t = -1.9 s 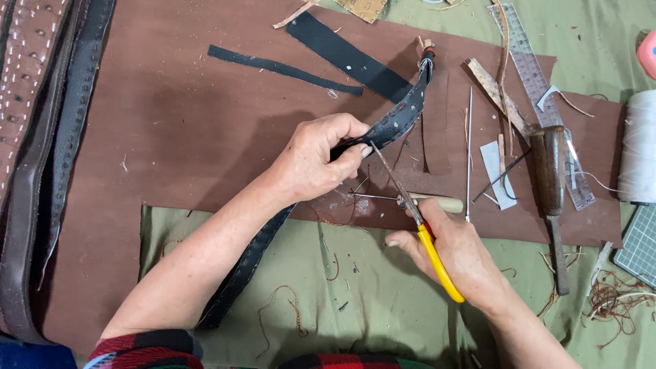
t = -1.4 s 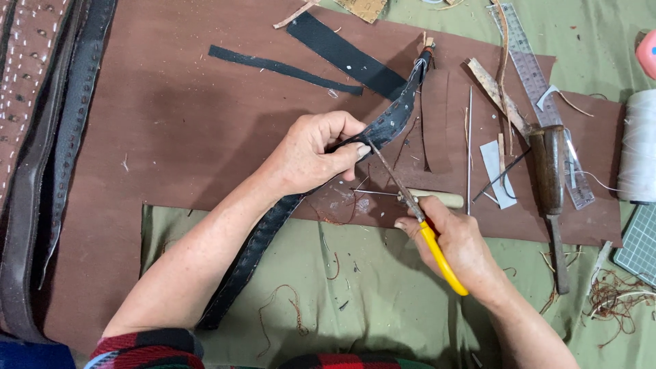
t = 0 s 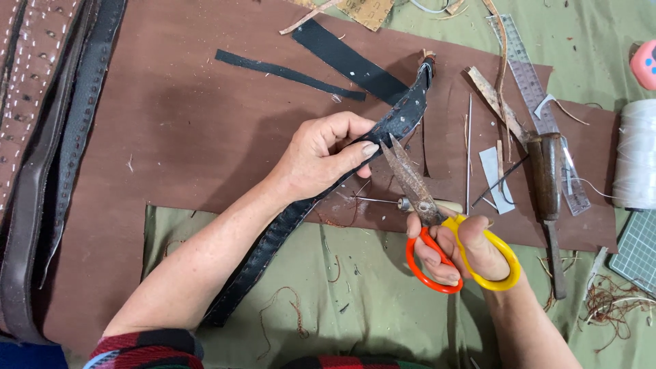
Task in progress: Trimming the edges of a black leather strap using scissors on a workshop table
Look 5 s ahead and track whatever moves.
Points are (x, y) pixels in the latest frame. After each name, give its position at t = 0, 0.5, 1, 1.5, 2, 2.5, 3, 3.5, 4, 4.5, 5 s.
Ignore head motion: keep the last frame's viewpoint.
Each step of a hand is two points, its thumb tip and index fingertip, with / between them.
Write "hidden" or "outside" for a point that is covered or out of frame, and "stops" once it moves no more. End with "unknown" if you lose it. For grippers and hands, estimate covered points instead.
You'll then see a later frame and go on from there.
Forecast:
black stitched leather strap with buckle: (336, 181) (338, 182) (341, 183) (351, 187) (358, 185) (364, 188) (369, 187) (370, 188) (362, 189) (352, 186) (343, 186)
scissors with yellow and orange handles: (434, 216) (432, 216) (424, 219) (418, 218) (414, 223) (411, 233) (411, 230) (413, 226) (425, 224) stops
right hand: (483, 222)/(407, 239) (478, 217)/(406, 236) (469, 224)/(397, 227) (460, 223)/(392, 233) (456, 230)/(393, 246) (449, 237)/(387, 251) (445, 232)/(389, 245) (438, 234)/(391, 243) (422, 233)/(407, 241) (421, 235)/(415, 241) (439, 221)/(404, 234)

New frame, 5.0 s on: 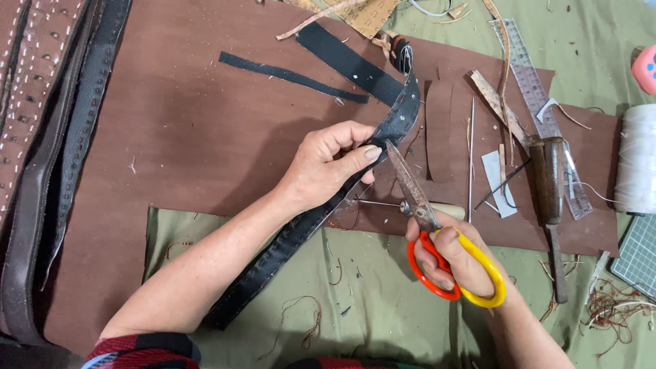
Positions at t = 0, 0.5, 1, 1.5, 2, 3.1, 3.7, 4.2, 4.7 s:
black stitched leather strap with buckle: (346, 188) (343, 159) (341, 180) (344, 183) (343, 183) (329, 165) (325, 169) (321, 176) (320, 173)
scissors with yellow and orange handles: (430, 223) (433, 230) (435, 225) (432, 226) (433, 226) (432, 241) (430, 245) (425, 252) (418, 251)
left hand: (378, 152)/(385, 142) (376, 160)/(382, 157) (369, 141)/(375, 138) (375, 149)/(386, 136) (376, 151)/(385, 145) (360, 176)/(367, 179) (355, 185)/(364, 188) (342, 196)/(356, 199) (340, 191)/(357, 195)
right hand: (442, 223)/(407, 236) (413, 241)/(423, 247) (469, 228)/(415, 244) (481, 240)/(413, 247) (482, 237)/(415, 245) (469, 248)/(411, 260) (443, 244)/(414, 268) (434, 269)/(414, 277) (421, 267)/(407, 276)

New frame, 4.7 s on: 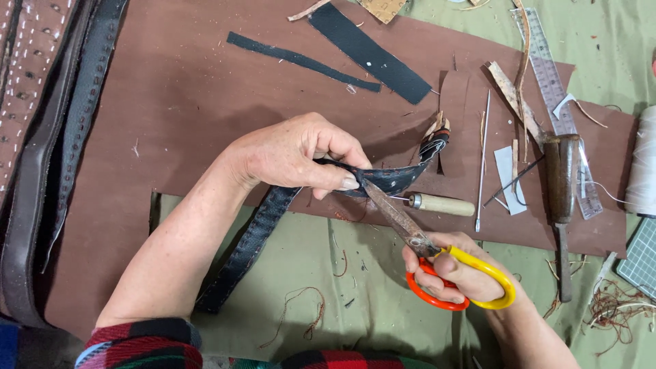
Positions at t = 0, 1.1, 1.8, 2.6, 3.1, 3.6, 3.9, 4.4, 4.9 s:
black stitched leather strap with buckle: (328, 163) (368, 187) (373, 193) (369, 191) (371, 193) (369, 191) (369, 191) (365, 193) (370, 198)
scissors with yellow and orange handles: (424, 246) (468, 227) (457, 220) (447, 219) (445, 218) (444, 215) (443, 214) (477, 225) (497, 214)
left hand: (348, 182)/(366, 187) (399, 150)/(402, 141) (399, 156)/(403, 144) (395, 154)/(396, 140) (409, 152)/(404, 138) (411, 151)/(403, 137) (411, 151)/(403, 137) (402, 150)/(399, 134) (404, 157)/(404, 141)
right hand: (427, 262)/(412, 271) (414, 259)/(463, 203) (406, 238)/(451, 185) (421, 229)/(447, 187) (422, 224)/(442, 191) (433, 220)/(440, 192) (433, 219)/(440, 190) (434, 229)/(457, 195) (450, 221)/(487, 186)

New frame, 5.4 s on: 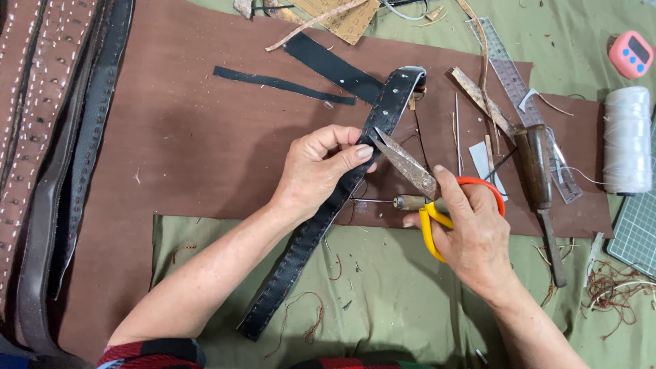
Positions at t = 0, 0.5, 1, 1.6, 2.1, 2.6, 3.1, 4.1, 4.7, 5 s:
black stitched leather strap with buckle: (344, 189) (341, 189) (342, 193) (337, 160) (311, 87) (316, 204) (315, 202) (317, 179) (335, 178) (343, 181)
scissors with yellow and orange handles: (432, 193) (418, 194) (418, 199) (453, 120) (454, 148) stops
left hand: (378, 149)/(374, 140) (371, 145)/(366, 137) (371, 145)/(366, 139) (361, 129)/(353, 108) (300, 104)/(327, 68) (331, 203)/(329, 184) (334, 204)/(332, 189) (332, 186)/(334, 165) (346, 193)/(337, 181) (359, 194)/(362, 175)
right hand: (412, 215)/(437, 170) (410, 216)/(423, 173) (400, 212)/(414, 182) (445, 143)/(467, 116) (567, 120)/(597, 103) outside (655, 86)/(632, 60) (590, 78)/(586, 79) (362, 148)/(366, 129) (379, 139)/(390, 119)

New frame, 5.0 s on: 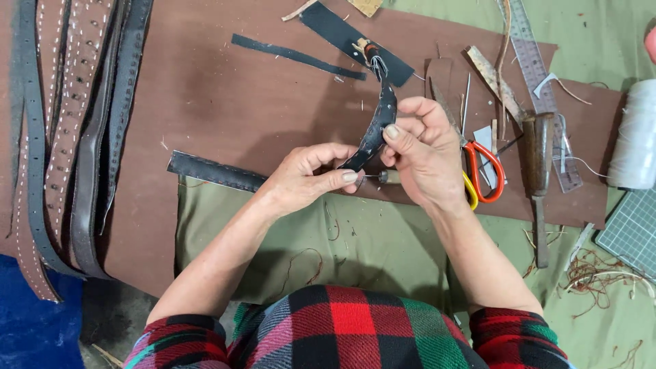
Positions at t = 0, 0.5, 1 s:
awl with pale wooden handle: (390, 177) (390, 185) (442, 201)
right hand: (388, 126)/(402, 106) (383, 188)/(381, 166) (458, 180)/(460, 165)

